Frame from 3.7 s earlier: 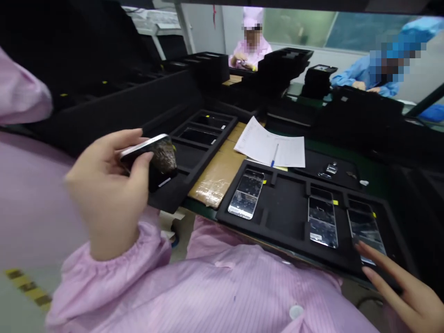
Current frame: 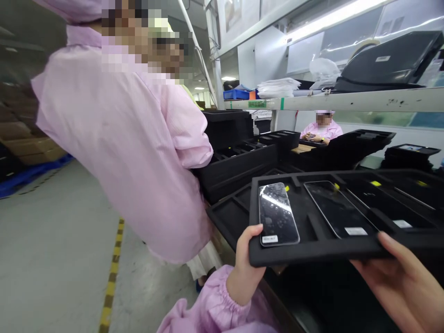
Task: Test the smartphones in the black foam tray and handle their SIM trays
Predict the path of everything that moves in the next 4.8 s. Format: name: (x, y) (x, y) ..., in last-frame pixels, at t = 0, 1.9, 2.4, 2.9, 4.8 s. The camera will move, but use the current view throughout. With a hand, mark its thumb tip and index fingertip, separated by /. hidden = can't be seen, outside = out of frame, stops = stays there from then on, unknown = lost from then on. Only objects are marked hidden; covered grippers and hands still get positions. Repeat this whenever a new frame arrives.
right hand: (365, 241)/(350, 236) outside unknown

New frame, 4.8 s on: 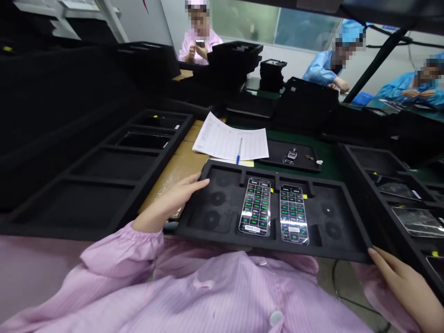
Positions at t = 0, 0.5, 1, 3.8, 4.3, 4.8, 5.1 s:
smartphone with yellow tab: (397, 190) (397, 190) (399, 183) (224, 193) (221, 197) stops
smartphone with yellow tab: (418, 222) (418, 222) (418, 222) (333, 209) (327, 203) stops
left hand: (216, 181)/(216, 175) (227, 198)/(224, 177) (255, 218)/(256, 201) (235, 195)/(228, 180) (213, 217)/(223, 212) (205, 196)/(206, 180) (204, 195)/(205, 179)
right hand: (368, 252)/(368, 254) (432, 191)/(422, 186) (404, 182)/(401, 177) (341, 213)/(348, 205) (340, 234)/(327, 219) (361, 222)/(374, 211) (360, 222)/(370, 208)

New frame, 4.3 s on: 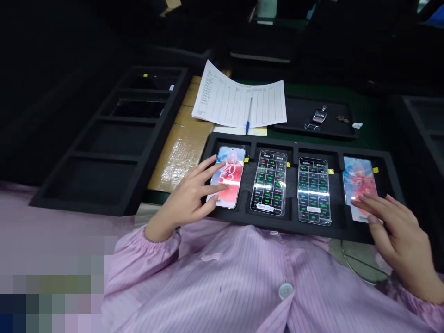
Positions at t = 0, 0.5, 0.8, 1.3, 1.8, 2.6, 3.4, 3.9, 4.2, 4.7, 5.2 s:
left hand: (218, 195)/(230, 189) (207, 173)/(207, 153) (205, 171)/(206, 153) (205, 172)/(206, 151) (246, 190)/(253, 170) (227, 183)/(237, 172) (226, 166)/(235, 148) (217, 173)/(230, 153) (215, 170)/(218, 158) (215, 162)/(218, 152) (221, 168)/(227, 153)
right hand: (369, 218)/(354, 200) (399, 204)/(420, 190) (398, 203)/(414, 187) (392, 197)/(409, 183) (331, 186)/(325, 170) (294, 186)/(281, 169) (394, 176)/(389, 161) (376, 183)/(364, 172) (383, 182)/(379, 164) (346, 185)/(335, 169) (291, 179)/(281, 164)

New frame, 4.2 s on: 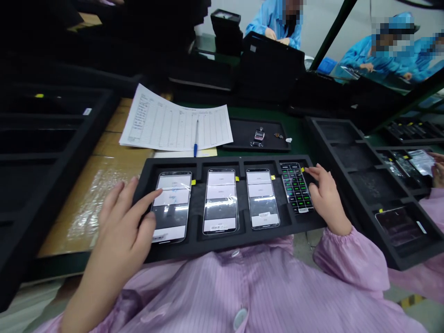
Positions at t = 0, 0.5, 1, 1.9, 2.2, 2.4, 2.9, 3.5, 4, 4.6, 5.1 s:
left hand: (152, 209)/(159, 193) (152, 199)/(159, 186) (163, 203)/(172, 183) (172, 214)/(176, 195) (172, 214)/(176, 195) (170, 218)/(175, 197) (168, 234)/(174, 201) (202, 202)/(207, 183) (219, 193)/(223, 182) (215, 209)/(221, 189) (152, 206)/(148, 182)
right hand: (311, 184)/(306, 171) (287, 193)/(277, 180) (240, 199)/(230, 186) (277, 220)/(266, 211) (280, 218)/(269, 211) (297, 209)/(286, 202) (302, 181)/(295, 170) (305, 196)/(296, 188) (307, 202)/(296, 195) (315, 202)/(305, 194) (308, 188)/(303, 175)

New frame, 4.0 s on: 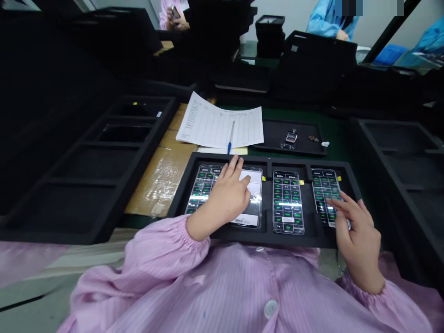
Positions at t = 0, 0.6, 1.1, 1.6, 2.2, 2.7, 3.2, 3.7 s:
left hand: (246, 188)/(250, 179) (242, 202)/(249, 185) (193, 190)/(192, 170) (235, 220)/(247, 206) (193, 202)/(204, 179) (190, 198)/(200, 181) (208, 198)/(216, 183) (175, 209)/(186, 194)
right hand: (341, 215)/(328, 204) (352, 216)/(340, 205) (345, 199)/(340, 183) (316, 198)/(308, 183) (342, 196)/(334, 184) (279, 201)/(267, 188) (271, 207)/(260, 193) (329, 222)/(320, 208)

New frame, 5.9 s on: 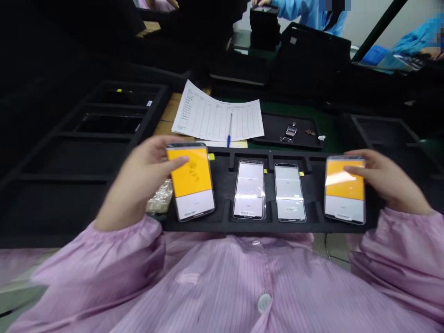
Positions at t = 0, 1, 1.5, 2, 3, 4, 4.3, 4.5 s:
smartphone with yellow tab: (191, 181) (206, 192) (206, 192) (206, 192) (206, 192) (206, 192) (212, 186) (208, 188)
smartphone with yellow tab: (345, 190) (331, 195) stops
small SIM ejector pin: (322, 138) (322, 138) (322, 138) (322, 138) (322, 138) (318, 133) (307, 133) (308, 132)

